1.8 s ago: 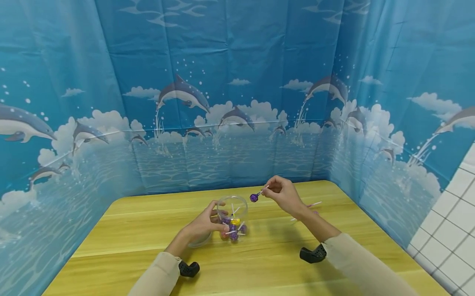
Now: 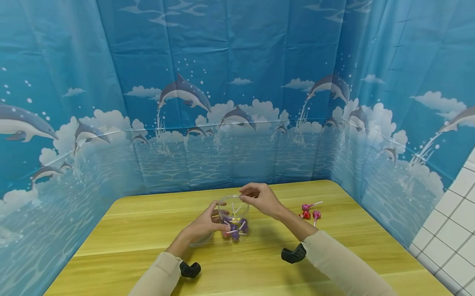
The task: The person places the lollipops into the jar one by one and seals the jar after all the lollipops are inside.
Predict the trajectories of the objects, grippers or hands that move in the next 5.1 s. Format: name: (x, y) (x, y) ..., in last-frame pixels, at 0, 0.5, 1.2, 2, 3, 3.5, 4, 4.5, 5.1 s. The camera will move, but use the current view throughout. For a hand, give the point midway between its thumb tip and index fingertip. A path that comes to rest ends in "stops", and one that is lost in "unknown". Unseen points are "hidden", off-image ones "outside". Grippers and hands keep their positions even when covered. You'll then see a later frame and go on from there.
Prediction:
pink lollipop: (306, 207) (306, 207) (306, 207) (306, 207) (308, 204) (299, 191) (269, 191) (242, 194) (223, 210)
right hand: (247, 195) (261, 196) (296, 195) (319, 194) (324, 206) (315, 192) (286, 190) (259, 192) (239, 204)

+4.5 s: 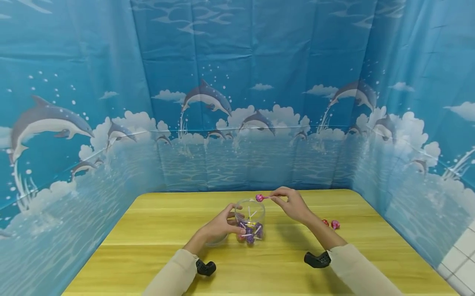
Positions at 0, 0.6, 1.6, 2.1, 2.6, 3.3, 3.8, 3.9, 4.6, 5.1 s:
pink lollipop: (260, 198) (240, 213) (240, 226) stops
pink lollipop: (335, 224) (335, 224) (335, 224) (335, 224) hidden hidden hidden hidden (326, 209) (315, 204)
right hand: (277, 198) (256, 208) (263, 203) (284, 206) (303, 212) (334, 234) (332, 236) (332, 235) (342, 207) (334, 200)

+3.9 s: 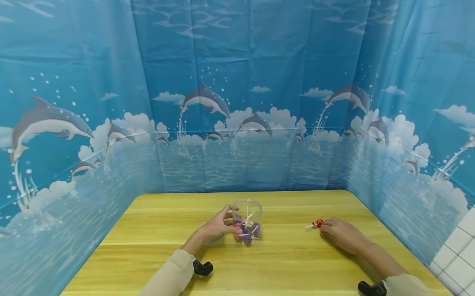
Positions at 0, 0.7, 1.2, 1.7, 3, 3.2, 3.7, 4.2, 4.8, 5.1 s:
pink lollipop: hidden (322, 208) (311, 204) (296, 203) (254, 225) stops
right hand: (327, 234) (337, 206) (330, 199) (314, 197) (262, 200) (265, 200) (275, 203) (298, 208) (312, 225) (312, 229)

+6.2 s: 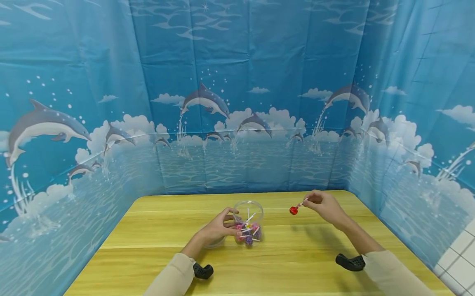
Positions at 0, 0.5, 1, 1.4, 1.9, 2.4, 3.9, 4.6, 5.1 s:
red lollipop: (294, 210) (270, 201) (250, 207) (241, 210) (239, 225) (239, 225) (239, 225) (239, 225) hidden
translucent round jar lid: (213, 243) (213, 243) (213, 243) (213, 243) (213, 243) (213, 243) (213, 235) (223, 217) (239, 203)
left hand: (247, 222) (247, 223) (247, 223) (247, 223) (248, 223) (248, 223) (218, 237) (230, 214) (252, 199)
right hand: (310, 203) (289, 192) (268, 198) (256, 202) (259, 201) (262, 207) (257, 219) stops

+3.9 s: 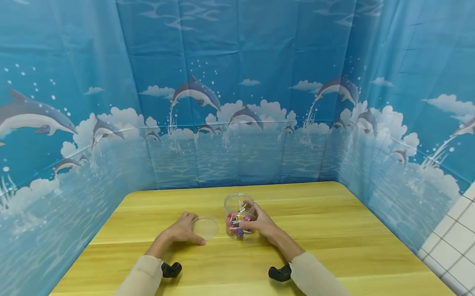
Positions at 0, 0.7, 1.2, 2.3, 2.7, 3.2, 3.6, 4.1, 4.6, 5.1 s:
translucent round jar lid: (206, 228) (214, 210) (230, 195) (244, 205) (241, 203) stops
left hand: (210, 230) (222, 206) (244, 191) (262, 206) (252, 198) (244, 198) stops

